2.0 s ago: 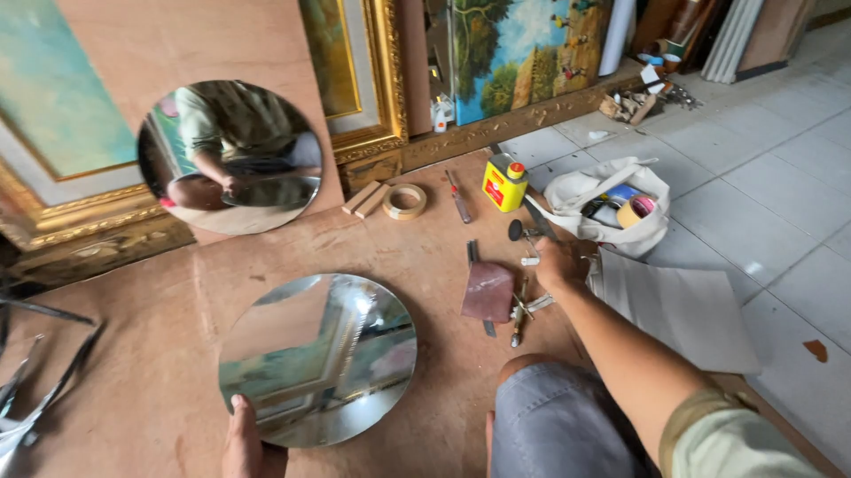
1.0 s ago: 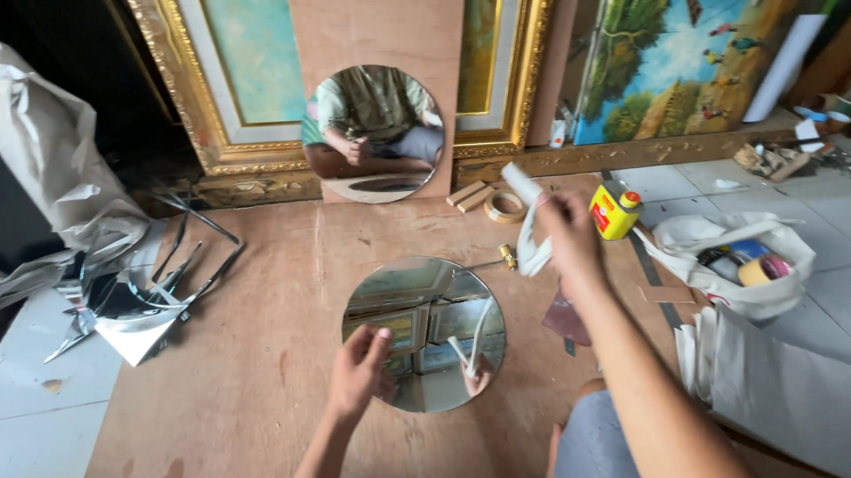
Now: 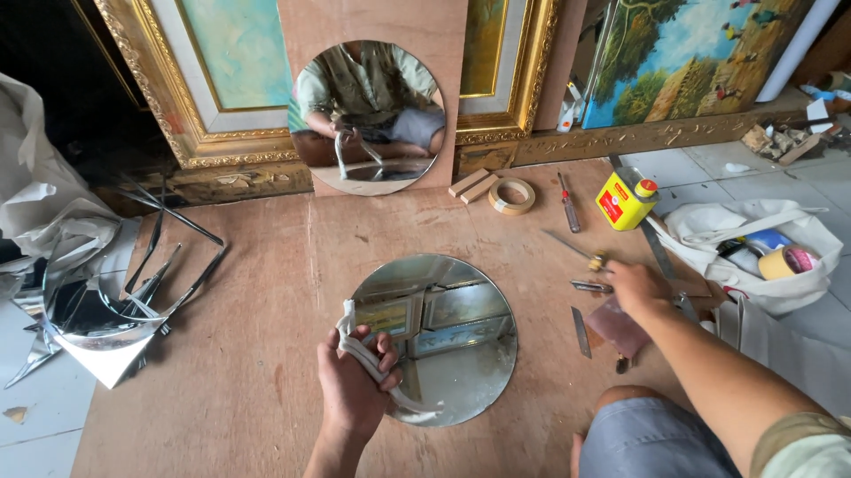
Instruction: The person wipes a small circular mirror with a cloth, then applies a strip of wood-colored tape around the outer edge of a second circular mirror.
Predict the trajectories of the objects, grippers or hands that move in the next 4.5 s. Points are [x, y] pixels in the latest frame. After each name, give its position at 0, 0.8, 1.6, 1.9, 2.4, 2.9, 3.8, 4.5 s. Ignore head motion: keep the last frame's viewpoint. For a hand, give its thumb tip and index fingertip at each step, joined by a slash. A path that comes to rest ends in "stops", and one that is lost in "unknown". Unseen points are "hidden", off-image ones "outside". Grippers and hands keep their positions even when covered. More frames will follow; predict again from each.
white cloth: [364, 356] [396, 345] [402, 342] [406, 345] [418, 345] [419, 356] [364, 318] [481, 418]
metal circle glass cutter with black suction cup: [601, 263] [637, 279] stops
left hand: [340, 332]/[364, 334] [411, 345]/[419, 349] [425, 360]/[401, 356] [385, 343]/[394, 331] [381, 341]/[392, 343] [418, 366]/[404, 360] [314, 329]/[317, 336] [361, 354]/[352, 332]
right hand: [608, 275]/[609, 292] [402, 353]/[413, 351] [407, 316]/[411, 327] [410, 313]/[404, 318] [434, 296]/[428, 316] [424, 310]/[438, 299] [370, 328]/[358, 323] [477, 435]/[473, 424]

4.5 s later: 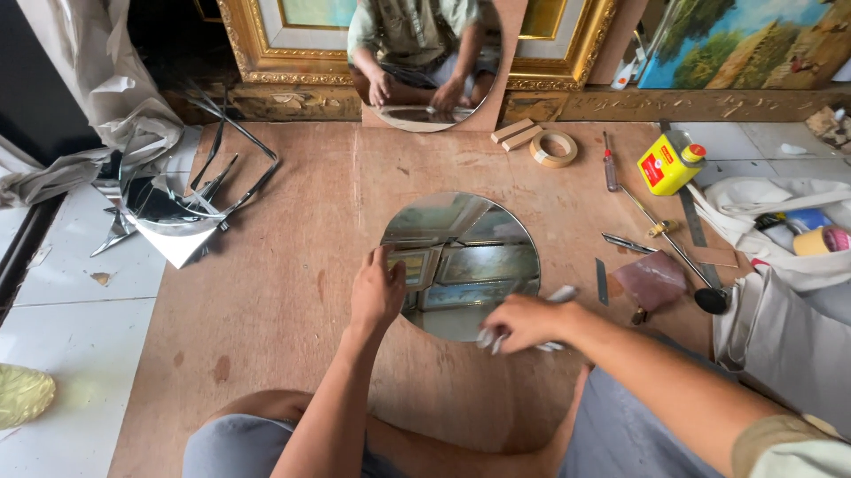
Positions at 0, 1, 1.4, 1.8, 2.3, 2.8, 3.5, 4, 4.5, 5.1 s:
white cloth: [503, 336] [428, 292] [540, 255] [442, 247] [451, 308] [516, 223] [539, 254] [503, 242] [440, 242] [390, 225]
left hand: [401, 266]/[394, 248] [404, 282]/[407, 258] [405, 270]/[407, 245] [402, 273]/[402, 251] [407, 269]/[406, 252] [414, 264]/[400, 261] [413, 265]/[404, 263] [410, 284]/[403, 273] [399, 289]/[401, 270] [374, 277]/[381, 265]
right hand: [498, 349]/[494, 341] [436, 304]/[436, 293] [532, 228]/[534, 228] [440, 272]/[439, 266] [449, 317]/[440, 296] [497, 249]/[503, 222] [510, 273]/[527, 250] [482, 269]/[492, 243] [427, 281]/[427, 255] [390, 253]/[379, 234]

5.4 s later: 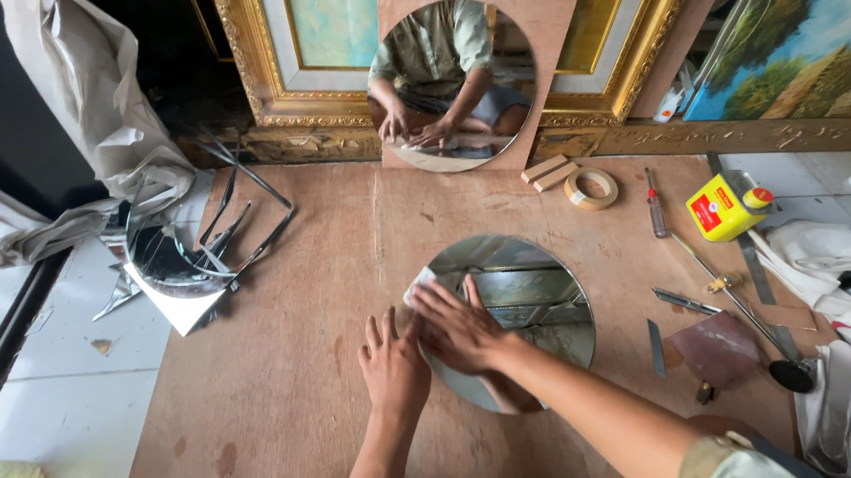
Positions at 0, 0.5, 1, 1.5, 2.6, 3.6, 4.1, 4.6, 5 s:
white cloth: [420, 285] [507, 233] [498, 239] [542, 307] [461, 309] [554, 293] [465, 257] [466, 361] [435, 302]
left hand: [407, 347]/[416, 314] [417, 356]/[420, 319] [421, 355]/[420, 319] [423, 350]/[421, 319] [436, 340]/[427, 323] [428, 335]/[422, 322] [417, 354]/[419, 331] [423, 358]/[419, 329] [416, 347]/[408, 309]
right hand: [420, 321]/[412, 288] [483, 256]/[496, 226] [476, 261]/[489, 233] [554, 317]/[554, 270] [440, 356]/[449, 314] [527, 317]/[544, 289] [443, 295]/[450, 262] [477, 428]/[453, 379] [431, 361]/[420, 322]

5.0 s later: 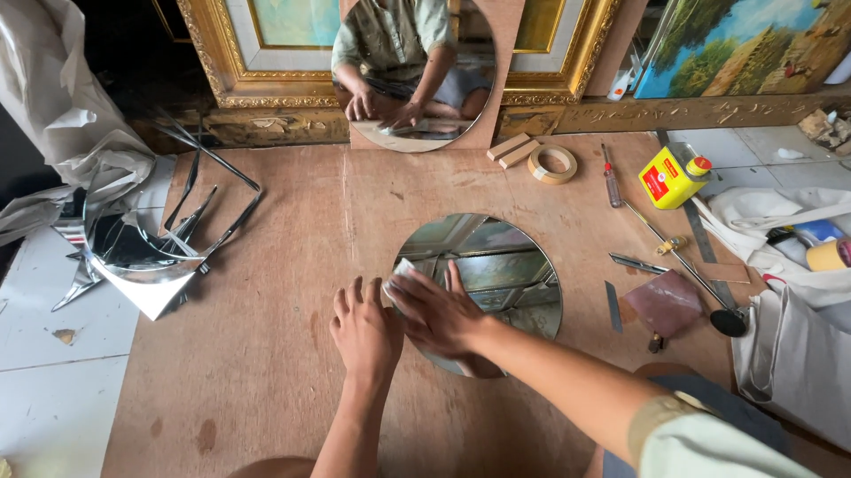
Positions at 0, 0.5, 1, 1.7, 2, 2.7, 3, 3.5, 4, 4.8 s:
white cloth: [404, 274] [533, 265] [558, 274] [519, 308] [552, 300] [519, 250] [484, 233] [403, 236] [500, 246] [439, 315]
left hand: [387, 317]/[378, 282] [411, 318]/[400, 297] [412, 317]/[400, 297] [411, 315]/[399, 295] [410, 316]/[400, 297] [410, 313]/[400, 293] [408, 315]/[400, 292] [406, 317]/[399, 290] [405, 316]/[401, 289] [416, 337]/[390, 290]
right hand: [402, 330]/[390, 294] [505, 287]/[521, 263] [526, 292]/[545, 270] [476, 336]/[501, 310] [511, 318]/[542, 296] [485, 267]/[509, 244] [467, 263]/[480, 230] [401, 274]/[390, 244] [478, 284]/[492, 247] [430, 387]/[419, 334]

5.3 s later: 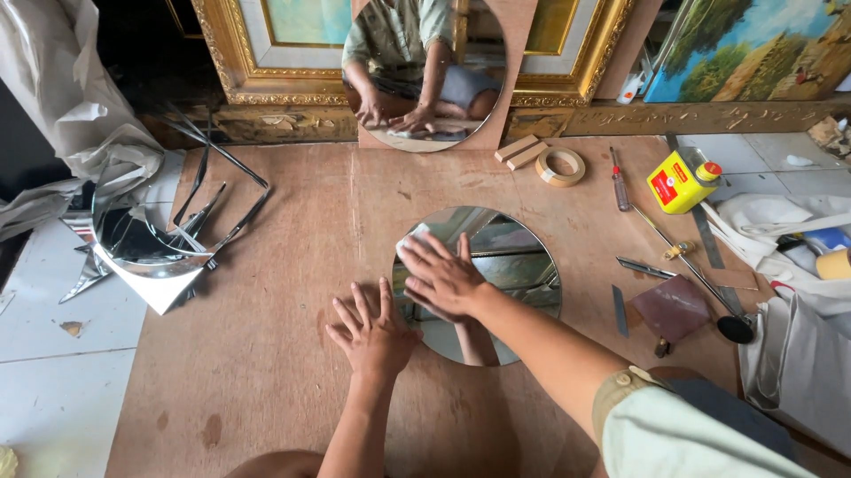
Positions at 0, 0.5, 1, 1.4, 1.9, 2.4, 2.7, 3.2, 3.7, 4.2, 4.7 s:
white cloth: [414, 240] [539, 283] [495, 311] [533, 312] [550, 314] [537, 308] [537, 279] [413, 233] [536, 234] [417, 289] [474, 211]
left hand: [418, 337]/[381, 282] [419, 335]/[392, 288] [429, 328]/[392, 289] [429, 328]/[392, 289] [429, 327]/[392, 289] [429, 325]/[392, 286] [428, 327]/[392, 287] [427, 323]/[391, 287] [430, 327]/[372, 286] [427, 324]/[377, 285] [424, 318]/[389, 284]
right hand: [407, 277]/[399, 248] [518, 309]/[522, 278] [472, 347]/[480, 311] [498, 341]/[518, 311] [493, 333]/[537, 312] [486, 328]/[523, 305] [497, 296]/[528, 274] [401, 272]/[401, 239] [507, 257]/[525, 227] [424, 345]/[402, 300] [449, 240]/[465, 209]

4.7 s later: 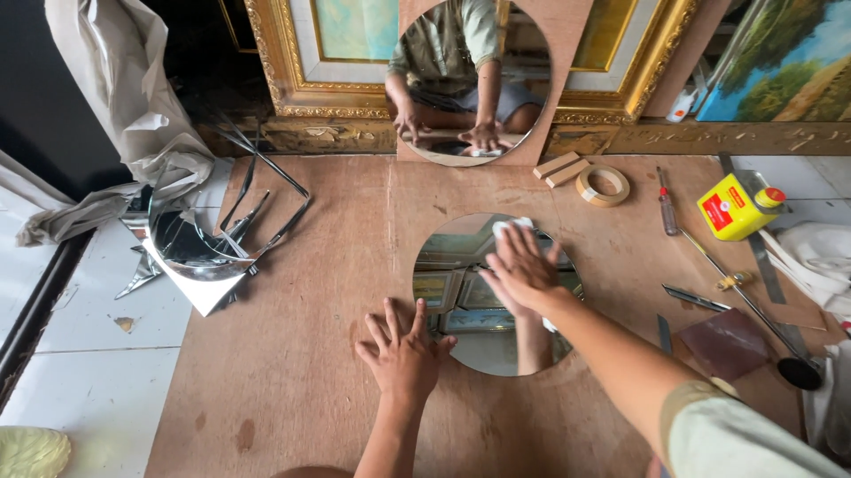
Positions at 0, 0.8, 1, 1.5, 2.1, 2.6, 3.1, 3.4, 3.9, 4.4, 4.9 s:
round mirror: [497, 293] [497, 293] [497, 293] [497, 293] [484, 339] [479, 337] [485, 315] stops
white cloth: [512, 230] [434, 357] [514, 292] [410, 324] [637, 418] [703, 380] stops
roll of wood-colored tape: [602, 185] [602, 185] [602, 185] [602, 185] [602, 185] [602, 185] [602, 185] [602, 185] [609, 184] [622, 303] [642, 395]
maroon sandpaper piece: [725, 344] [725, 344] [725, 344] [725, 344] [756, 352] [746, 352] stops
left hand: [455, 336]/[421, 299] [390, 301]/[362, 287] [416, 324]/[394, 306] [376, 287]/[362, 280] [424, 365]/[396, 345] [418, 370]/[388, 368] [423, 350]/[440, 359] [522, 308]/[542, 333] [557, 313]/[557, 309] [625, 315]/[605, 299] [623, 398]/[620, 393]
right hand: [484, 258]/[501, 226] [443, 357]/[425, 354] [479, 322]/[475, 301] [392, 381]/[369, 336] [649, 321]/[694, 319] [563, 327]/[573, 324] [600, 306]/[609, 296] [674, 273]/[644, 290] [622, 213]/[602, 179] [635, 286]/[637, 292] [710, 322]/[691, 303]

